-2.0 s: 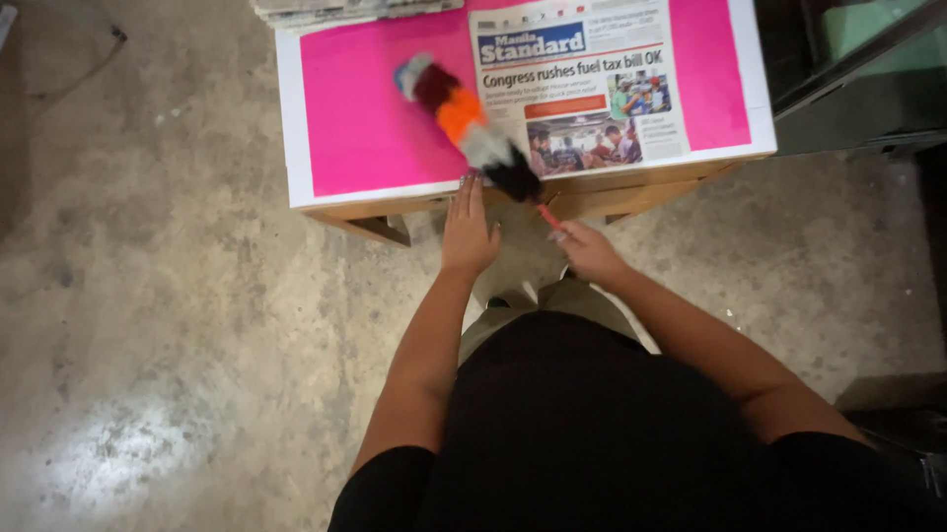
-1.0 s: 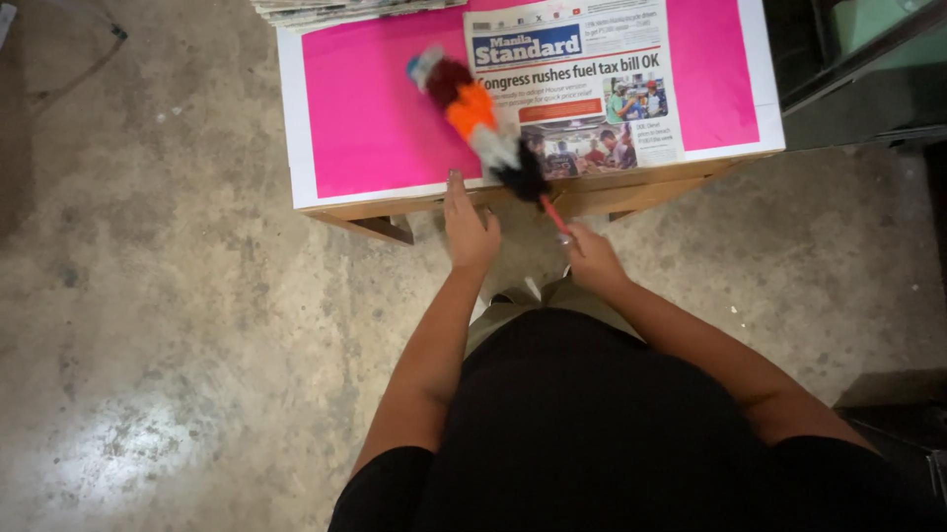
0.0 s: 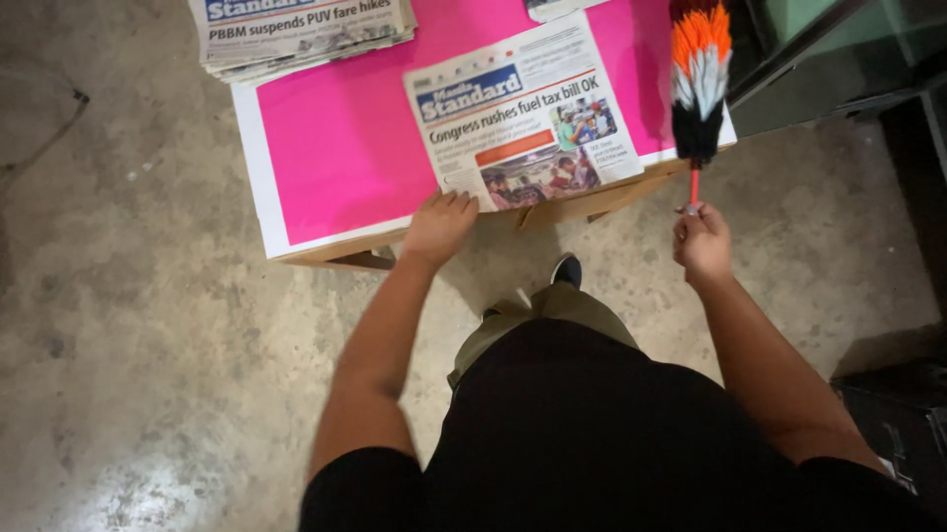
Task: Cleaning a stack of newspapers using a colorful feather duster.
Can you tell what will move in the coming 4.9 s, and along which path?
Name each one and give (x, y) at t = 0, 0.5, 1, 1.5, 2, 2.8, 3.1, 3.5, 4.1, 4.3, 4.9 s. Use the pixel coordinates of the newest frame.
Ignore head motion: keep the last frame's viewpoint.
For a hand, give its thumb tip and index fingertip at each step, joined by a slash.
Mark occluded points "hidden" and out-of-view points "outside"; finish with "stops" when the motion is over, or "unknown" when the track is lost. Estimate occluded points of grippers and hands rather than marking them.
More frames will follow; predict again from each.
multicolored feather duster: (700, 81) (766, 106) (654, 92) (464, 148) (653, 87) (493, 153) (551, 99) (682, 19) (657, 34) (642, 7) (642, 7)
Manila Standard newspaper with fuel tax headline: (524, 118) (561, 62) (519, 84) (526, 104) (526, 104) (526, 104) (526, 104) (520, 98) (520, 128) (513, 131) (489, 130)
left hand: (465, 212)/(474, 200) (420, 0)/outside (481, 195)/(467, 167) (479, 228)/(464, 189) (478, 236)/(469, 192) (461, 230)/(446, 192) (476, 227)/(455, 179) (469, 205)/(473, 179) (418, 117)/(434, 107) (391, 95)/(403, 64) (296, 100)/(247, 42)
right hand: (691, 213)/(682, 210) (731, 224)/(721, 223) (656, 207)/(651, 211) (534, 248)/(533, 245) (677, 200)/(675, 204) (562, 259)/(565, 257) (612, 223)/(604, 220) (702, 116)/(700, 80) (643, 154)/(683, 116) (633, 199)/(628, 137) (606, 171)/(592, 168)

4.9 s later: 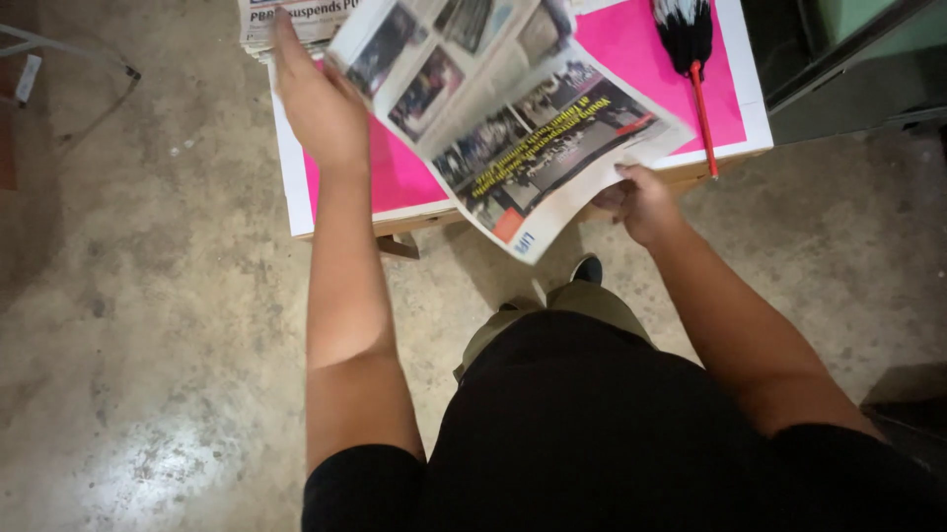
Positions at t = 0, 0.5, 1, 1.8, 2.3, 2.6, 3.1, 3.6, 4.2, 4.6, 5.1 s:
Manila Standard newspaper with fuel tax headline: (511, 118) (600, 125) (561, 65) (567, 55) (562, 57) (561, 62) (565, 46) (554, 49) (481, 52) (466, 61) (480, 76)
left hand: (324, 78)/(280, 17) (440, 165)/(430, 140) (430, 17)/(417, 14) (545, 76)/(522, 28) (544, 74)/(516, 29) (546, 75)/(517, 33) outside outside/(484, 23) (316, 5)/outside (248, 11)/outside (456, 65)/(455, 27)
right hand: (628, 170)/(614, 166) (806, 59)/(810, 26) outside outside outside outside outside outside (541, 91)/(543, 58) (531, 121)/(537, 80) (502, 134)/(498, 87)

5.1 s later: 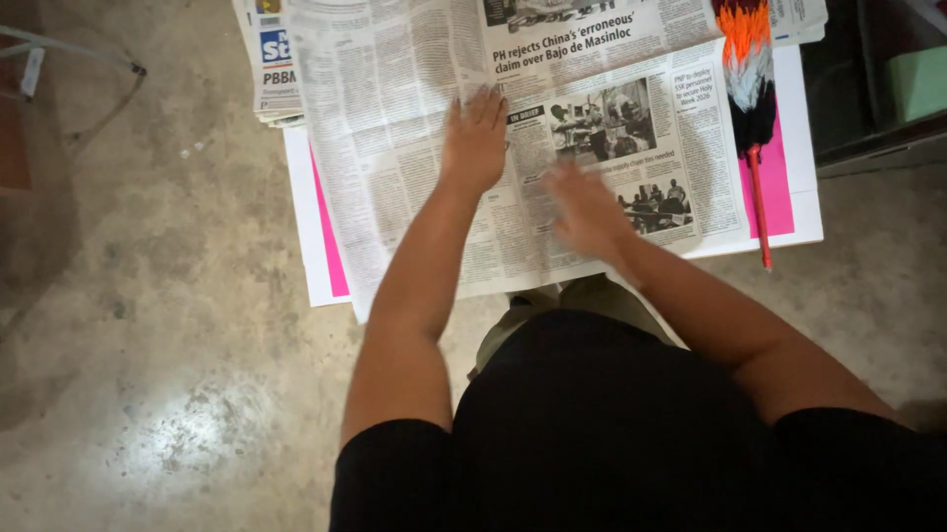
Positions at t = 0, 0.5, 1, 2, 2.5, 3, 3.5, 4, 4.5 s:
multicolored feather duster: (747, 71) (747, 71) (747, 71) (730, 154) (633, 187) (777, 172) (731, 174) (650, 204) (610, 224)
left hand: (497, 139)/(497, 97) (523, 146)/(495, 90) (574, 247)/(560, 199) (591, 270)/(598, 228) (589, 271)/(595, 230) (590, 277)/(599, 239) (588, 275)/(597, 238) (587, 276)/(596, 237) (584, 277)/(588, 232)
right hand: (546, 221)/(543, 171) (532, 270)/(517, 230) (668, 190)/(682, 169) (732, 274)/(740, 259) (701, 300)/(691, 283) (772, 278)/(771, 271) (746, 279)/(753, 278) (717, 291)/(716, 283) (693, 304)/(690, 297)

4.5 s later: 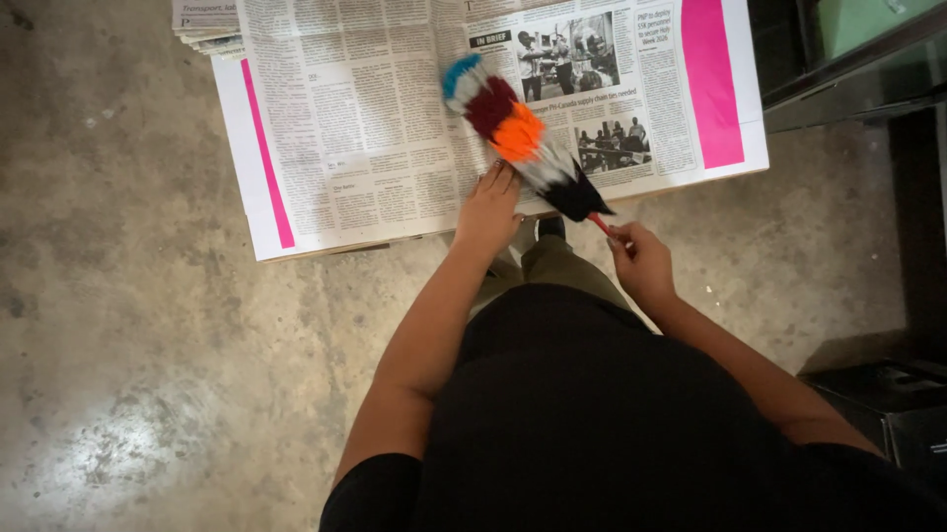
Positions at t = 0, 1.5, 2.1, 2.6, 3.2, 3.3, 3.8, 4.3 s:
multicolored feather duster: (539, 160) outside outside (376, 136) (370, 179) (313, 204) (263, 207) outside
left hand: (518, 219)/(519, 171) (510, 220)/(505, 164) (523, 208)/(504, 159) (473, 194)/(467, 184) (388, 276)/(378, 265) (368, 285)/(359, 276) (325, 285)/(308, 284) (350, 104)/(343, 98)
right hand: (621, 240)/(618, 234) (637, 27)/(646, 12) (637, 45)/(633, 40) (486, 220)/(478, 195) (478, 210)/(459, 178) (477, 209)/(457, 179) (477, 207)/(460, 177) (486, 216)/(468, 185)

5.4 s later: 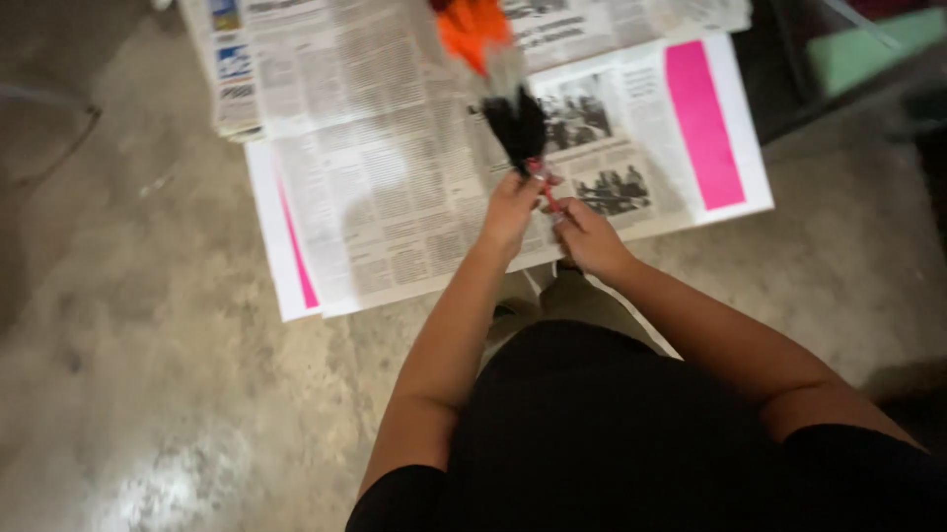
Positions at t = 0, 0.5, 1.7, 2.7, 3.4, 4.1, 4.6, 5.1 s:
multicolored feather duster: (497, 71) (712, 37) (718, 45) (718, 45) (718, 45) (718, 45) (724, 40) (567, 208)
left hand: (542, 173)/(544, 171) (586, 253)/(586, 223) (599, 232)/(587, 203) (309, 206)/(305, 214) (474, 125)/(475, 88) (498, 141)/(476, 88) (563, 284)/(542, 238) (559, 278)/(539, 233)
right hand: (558, 224)/(551, 207) (738, 162)/(744, 132) (669, 167)/(677, 157) (526, 261)/(511, 228) (518, 266)/(505, 226) (551, 240)/(543, 203) (737, 150)/(752, 146) (638, 294)/(632, 288)

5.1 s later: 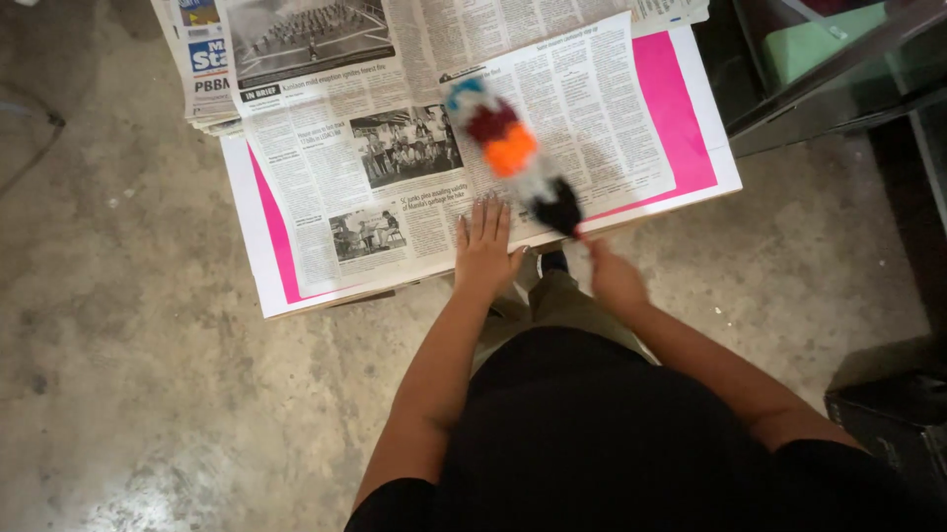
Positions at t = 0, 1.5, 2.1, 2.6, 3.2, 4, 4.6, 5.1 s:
multicolored feather duster: (530, 177) outside (531, 21) (434, 191) (400, 229) (312, 82) (228, 110) (460, 19)
left hand: (526, 248)/(505, 204) (508, 254)/(507, 209) (515, 231)/(497, 206) (435, 277)/(429, 270) (405, 320)/(398, 312) (337, 170)/(328, 168) (267, 196)/(243, 182) (501, 124)/(500, 110)
right hand: (603, 260)/(598, 257) (618, 79)/(618, 62) (561, 148)/(560, 130) (489, 244)/(468, 220) (483, 245)/(467, 225) (480, 251)/(466, 230) (481, 248)/(462, 225) (518, 184)/(510, 170)

